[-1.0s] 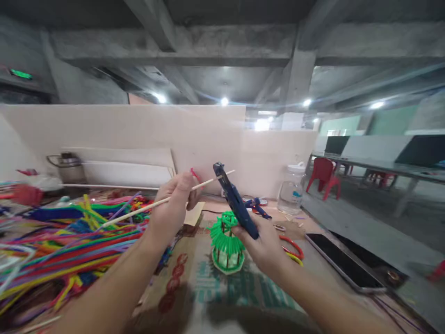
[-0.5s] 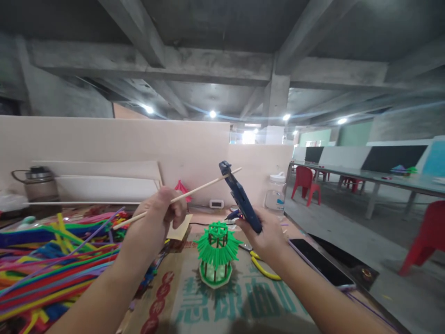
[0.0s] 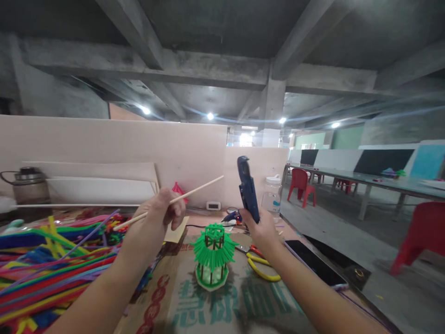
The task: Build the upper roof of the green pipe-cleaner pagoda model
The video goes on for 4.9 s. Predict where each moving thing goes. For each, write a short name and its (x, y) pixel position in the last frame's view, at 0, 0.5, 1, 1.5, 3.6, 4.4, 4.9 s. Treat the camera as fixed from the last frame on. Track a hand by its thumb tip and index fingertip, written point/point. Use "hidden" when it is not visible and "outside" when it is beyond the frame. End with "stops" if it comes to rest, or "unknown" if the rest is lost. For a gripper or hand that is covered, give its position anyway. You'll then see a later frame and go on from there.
dark blue cutting pliers: (248, 190) (248, 188) (261, 183) (242, 197) (249, 233) (250, 239) (250, 239)
wooden stick: (170, 202) (182, 205) (185, 210) (177, 208) (209, 218) (200, 207) (221, 275)
scissors with yellow and red handles: (256, 258) (256, 258) (256, 258) (256, 258) (256, 258) (259, 252) (253, 204)
small brown pipe-cleaner piece: hidden hidden hidden hidden (204, 201) (188, 189) hidden
left hand: (171, 188)/(176, 217) (185, 193)/(180, 222) (181, 195)/(184, 229) (185, 200)/(186, 219) (206, 206)/(205, 204) (185, 193)/(190, 191) (226, 284)/(210, 300)
right hand: (238, 208)/(240, 220) (245, 204)/(247, 205) (248, 198)/(255, 214) (232, 221)/(236, 217) (254, 242)/(253, 231) (261, 255)/(254, 245) (246, 202)/(251, 191)

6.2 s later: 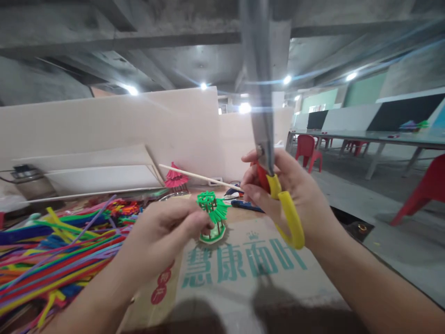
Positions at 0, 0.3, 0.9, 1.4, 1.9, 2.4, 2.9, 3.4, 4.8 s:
wooden stick: (203, 178) (215, 207) (207, 199) (201, 198) (186, 185) (190, 185) (184, 187) (178, 186) (200, 184)
scissors with yellow and red handles: (268, 167) (250, 182) (255, 190) (242, 191) (232, 207) (237, 208) (238, 198) (235, 205) (255, 177)
left hand: (207, 208)/(212, 224) (216, 210)/(224, 206) (202, 209)/(218, 197) (197, 198)/(213, 203) (179, 197)/(191, 189) (177, 197)/(190, 188) (179, 189)/(194, 180) (176, 181)/(186, 190) (198, 192)/(206, 187)
right hand: (240, 188)/(243, 163) (225, 204)/(228, 178) (227, 203)/(233, 188) (219, 215)/(223, 189) (223, 242)/(211, 203) (212, 230)/(216, 206) (217, 220)/(222, 193) (215, 227)/(215, 205) (243, 187)/(248, 181)

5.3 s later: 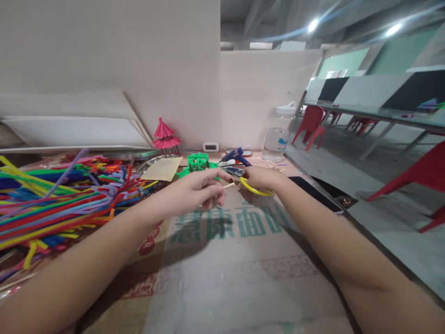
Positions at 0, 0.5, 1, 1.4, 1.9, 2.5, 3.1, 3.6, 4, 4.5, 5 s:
wooden stick: (226, 186) (201, 216) (173, 202) stops
scissors with yellow and red handles: (247, 183) (244, 179) (255, 187) (241, 204) stops
small brown pipe-cleaner piece: hidden (226, 211) hidden hidden hidden hidden (210, 200) stops
left hand: (226, 187)/(233, 187) (224, 213)/(227, 216) (211, 193)/(212, 196) (211, 202)/(215, 206) (210, 203)/(215, 204) (209, 202)/(212, 210) (206, 200)/(213, 203) (207, 203)/(213, 208) (208, 204)/(213, 212) (207, 200)/(213, 204) (208, 201)/(212, 204)
right hand: (240, 187)/(244, 183) (238, 183)/(242, 172) (243, 194)/(249, 182) (232, 218)/(234, 198) (230, 223)/(234, 203) (230, 221)/(236, 207) (231, 223)/(234, 202) (231, 226)/(235, 202) (230, 226)/(235, 206) (231, 219)/(237, 203) (231, 223)/(235, 201)

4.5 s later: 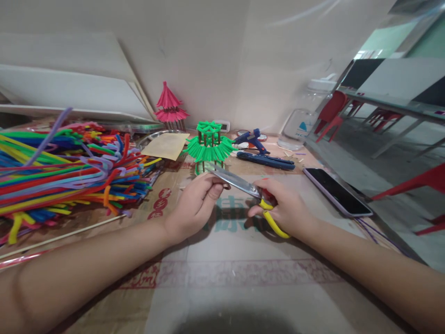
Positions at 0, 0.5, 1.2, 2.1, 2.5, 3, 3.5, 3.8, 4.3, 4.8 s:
wooden stick: (178, 185) (178, 185) (178, 185) (178, 185) (178, 185) (178, 185) (178, 185) (178, 185) (178, 185) (244, 172)
scissors with yellow and red handles: (259, 197) (257, 196) (258, 197) (256, 196) (257, 197) (271, 187) (259, 175) (244, 172) (250, 171) (250, 171)
left hand: (220, 186)/(226, 191) (221, 187)/(225, 191) (222, 187)/(227, 190) (218, 185)/(220, 191) (218, 183)/(220, 189) (229, 193)/(227, 198) (228, 193)/(235, 194) (224, 197)/(238, 193) (226, 191)/(237, 178) (220, 181)/(223, 181)
right hand: (245, 210)/(251, 191) (245, 214)/(249, 189) (246, 210)/(252, 193) (245, 209)/(249, 190) (246, 211)/(251, 195) (253, 191)/(260, 180) (260, 181)/(258, 168) (247, 174)/(243, 167) (231, 193)/(234, 196) (265, 158)/(264, 170)

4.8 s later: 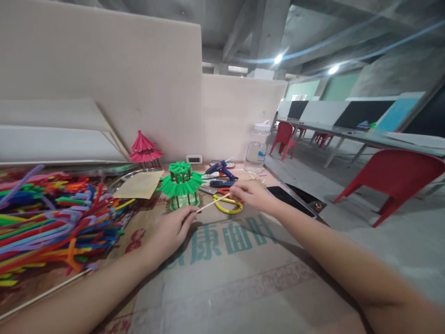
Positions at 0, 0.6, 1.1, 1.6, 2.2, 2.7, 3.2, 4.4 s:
wooden stick: (213, 202) (210, 203) (204, 225) (185, 240) stops
pale yellow paper sheet: (139, 185) (139, 185) (139, 185) (148, 187) (120, 169) (122, 173) (121, 179) (121, 179)
left hand: (195, 213)/(199, 213) (193, 215)/(199, 211) (199, 226)/(202, 226) (133, 205)/(139, 202) (116, 186)/(124, 184) (150, 185)/(149, 179) (151, 185)/(152, 179) (141, 212)/(142, 218)
right hand: (230, 187)/(233, 197) (248, 191)/(243, 183) (216, 223)/(214, 227) (212, 229)/(213, 234) (213, 230)/(214, 235) (213, 230)/(214, 235) (213, 229)/(214, 234) (213, 220)/(211, 225)

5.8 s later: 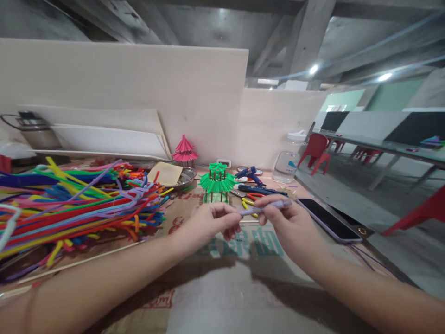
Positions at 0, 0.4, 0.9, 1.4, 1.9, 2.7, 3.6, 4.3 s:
small brown pipe-cleaner piece: hidden (238, 222) (243, 227) stops
grey-purple pen: (265, 208) (249, 194) (253, 196) (253, 196) (253, 196) (262, 182) (255, 197) (254, 197)
left hand: (247, 217)/(238, 227) (239, 225)/(243, 223) (245, 231)/(244, 228) stops
right hand: (262, 204)/(254, 209) (255, 151)/(255, 174) (255, 161)/(261, 178) (254, 167)/(260, 179) (254, 168)/(261, 181) (268, 153)/(275, 165) (260, 165)/(266, 179) (256, 167)/(263, 181)

